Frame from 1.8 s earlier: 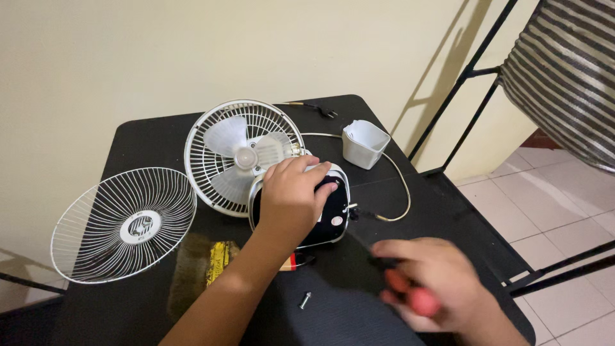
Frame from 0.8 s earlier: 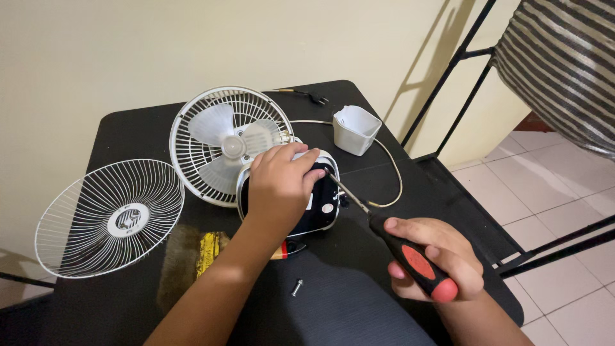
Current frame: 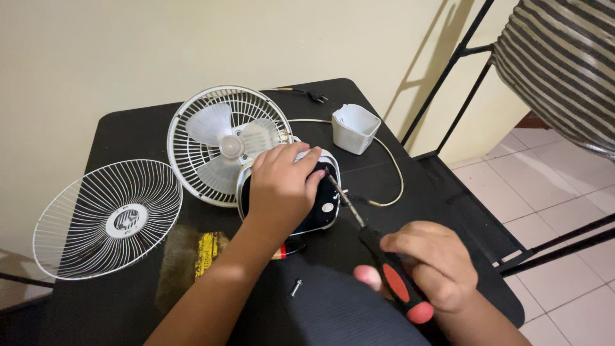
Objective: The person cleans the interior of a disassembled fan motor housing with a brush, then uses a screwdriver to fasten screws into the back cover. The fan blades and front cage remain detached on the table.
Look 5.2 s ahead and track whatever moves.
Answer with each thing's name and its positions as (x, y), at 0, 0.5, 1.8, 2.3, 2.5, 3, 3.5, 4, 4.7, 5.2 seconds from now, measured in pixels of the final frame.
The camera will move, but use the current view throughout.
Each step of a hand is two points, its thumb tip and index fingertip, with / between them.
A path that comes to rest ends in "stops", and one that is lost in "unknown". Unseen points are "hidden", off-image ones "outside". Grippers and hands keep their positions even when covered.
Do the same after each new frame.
red and black screwdriver: (371, 238) (364, 236) (374, 227) (376, 224) (369, 230) (369, 233) (387, 192) (401, 175) (402, 159) (400, 156)
white desk fan with black base plate: (253, 161) (253, 160) (264, 166) (264, 166) (264, 166) (264, 166) (261, 158) stops
left hand: (321, 174)/(319, 150) (323, 173)/(318, 149) (365, 249)/(374, 217) (360, 241)/(379, 214) (357, 225)/(378, 214) (351, 228)/(378, 219) (306, 178)/(293, 134) (310, 175)/(292, 131) stops
right hand: (356, 271)/(416, 267) (362, 274)/(385, 254) (371, 260)/(384, 231) (364, 274)/(393, 234) (377, 273)/(388, 245) (376, 265)/(393, 250) (405, 216)/(434, 211) (431, 196)/(438, 173) (438, 180)/(447, 162) (430, 169)/(444, 160)

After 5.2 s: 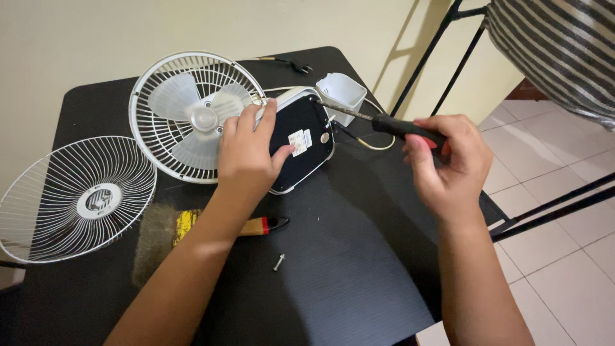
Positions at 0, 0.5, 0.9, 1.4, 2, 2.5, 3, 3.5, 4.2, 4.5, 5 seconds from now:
red and black screwdriver: (381, 123) (382, 119) (384, 122) (382, 119) (383, 119) (379, 118) (381, 115) (382, 114) (382, 112) (389, 109) (382, 113)
right hand: (411, 136)/(425, 126) (419, 136)/(433, 120) (425, 139)/(428, 122) (418, 130)/(424, 115) (424, 133)/(437, 108) (408, 132)/(415, 117) (414, 125)/(417, 114) (417, 131)/(426, 108) (423, 121)/(429, 103) (431, 117)/(440, 103) (414, 124)/(423, 112)

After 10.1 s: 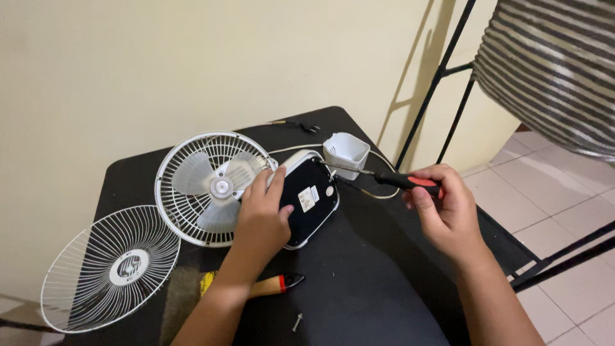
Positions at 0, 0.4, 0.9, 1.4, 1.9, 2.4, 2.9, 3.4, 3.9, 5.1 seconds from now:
red and black screwdriver: (381, 178) (384, 175) (385, 176) (386, 174) (399, 181) (347, 231) (300, 284) (293, 291) (272, 302) (249, 321)
left hand: (292, 211)/(283, 169) (290, 211)/(283, 169) (288, 211)/(285, 168) (289, 210)/(284, 169) (289, 211)/(283, 168) (268, 230)/(263, 195) (169, 298)/(163, 283) (141, 305)/(150, 288) (125, 289)/(130, 277) (126, 268)/(121, 265)
right hand: (415, 188)/(417, 176) (416, 185)/(420, 172) (416, 185)/(424, 173) (421, 180)/(424, 175) (448, 173)/(442, 174) (378, 199)/(374, 203) (331, 246)/(327, 250) (320, 262)/(315, 262) (306, 282)/(299, 276) (253, 335)/(251, 322)

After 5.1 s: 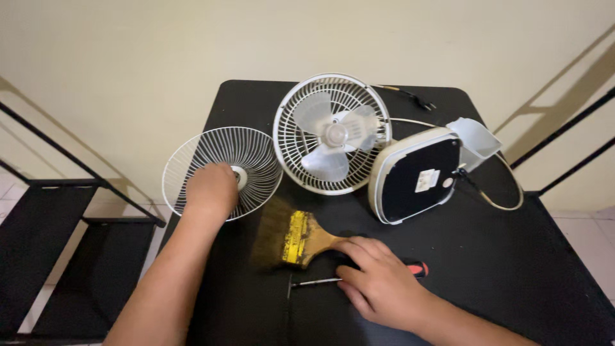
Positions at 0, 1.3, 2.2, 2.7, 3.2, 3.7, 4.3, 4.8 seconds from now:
red and black screwdriver: (354, 278) (401, 268) stops
tiny metal screw: hidden (418, 236) (446, 200) stops
left hand: (227, 182)/(223, 177) (411, 240)/(403, 236) (382, 220)/(351, 175) (383, 214)/(374, 189) (382, 214)/(379, 193) (381, 215)/(378, 195) stops
right hand: (342, 290)/(343, 278) (421, 248)/(418, 237) (451, 205)/(449, 201) (448, 205)/(448, 200) stops

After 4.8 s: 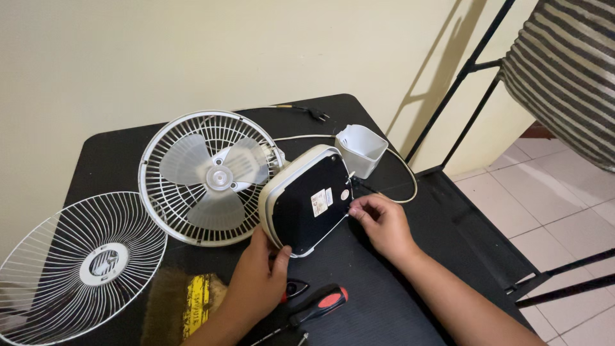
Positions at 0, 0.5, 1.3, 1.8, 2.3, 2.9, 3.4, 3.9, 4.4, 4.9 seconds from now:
red and black screwdriver: (295, 319) (295, 319) (293, 320) (396, 256) (429, 234) stops
right hand: (352, 211)/(353, 208) (353, 209)/(353, 209) (315, 330)/(301, 298) (403, 268)/(400, 245) (429, 237)/(440, 241) (429, 237)/(437, 238) (431, 237)/(439, 236) (429, 237)/(439, 241) stops

